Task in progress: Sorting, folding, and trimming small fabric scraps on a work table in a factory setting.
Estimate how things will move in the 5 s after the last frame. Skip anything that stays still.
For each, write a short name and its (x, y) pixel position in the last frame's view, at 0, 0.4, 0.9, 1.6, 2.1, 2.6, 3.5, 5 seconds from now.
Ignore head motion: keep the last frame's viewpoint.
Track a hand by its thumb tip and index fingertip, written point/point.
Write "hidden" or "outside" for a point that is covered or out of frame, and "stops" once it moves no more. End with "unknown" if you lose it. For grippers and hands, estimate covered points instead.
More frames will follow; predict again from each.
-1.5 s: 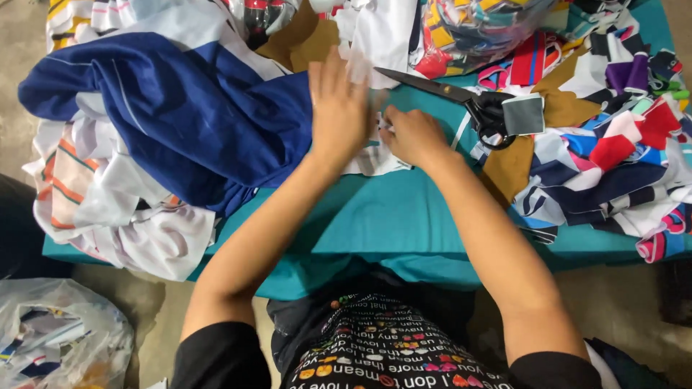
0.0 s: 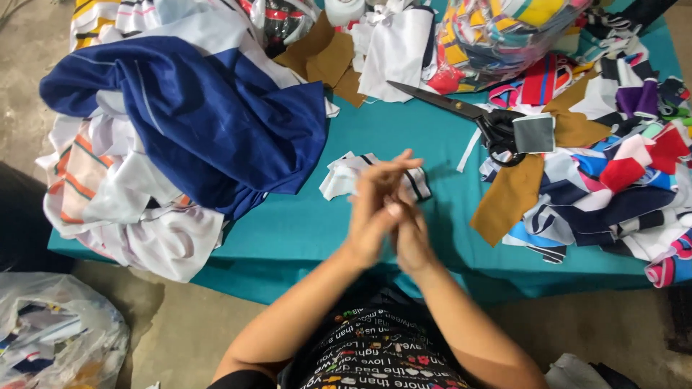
white fabric strip with black stripe: (365, 176) (365, 176) (365, 176) (365, 176) (373, 175) (394, 219) (472, 316) (378, 191)
left hand: (398, 206)/(400, 169) (459, 271)/(465, 211) (374, 163)/(375, 179) (458, 219)/(452, 170) (400, 199)/(405, 178) (396, 228)/(390, 223) (440, 368)/(445, 354) (372, 137)/(380, 127)
right hand: (377, 193)/(379, 179) (426, 184)/(388, 166) (445, 201)/(422, 214) (468, 207)/(414, 178) (430, 221)/(419, 192) (404, 243)/(408, 229) (502, 287)/(479, 289) (383, 160)/(371, 142)

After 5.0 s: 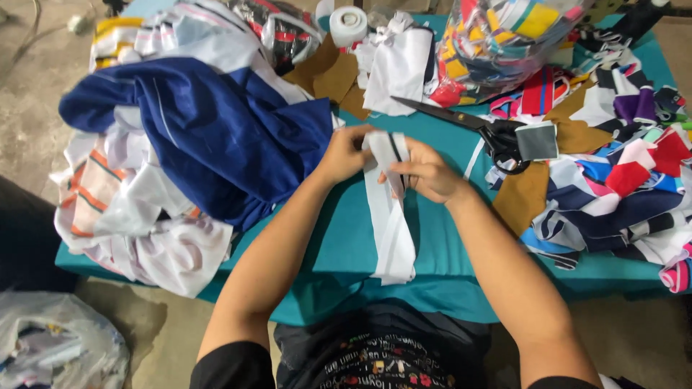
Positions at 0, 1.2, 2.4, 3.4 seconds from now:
white fabric strip with black stripe: (387, 194) (367, 157) (376, 207) (374, 207)
left hand: (380, 145)/(387, 135) (339, 100)/(342, 99) (353, 108)/(352, 112) (345, 114)/(357, 106)
right hand: (391, 165)/(380, 148) (389, 172)/(380, 168) (396, 286)/(401, 296) (393, 301)/(386, 292)

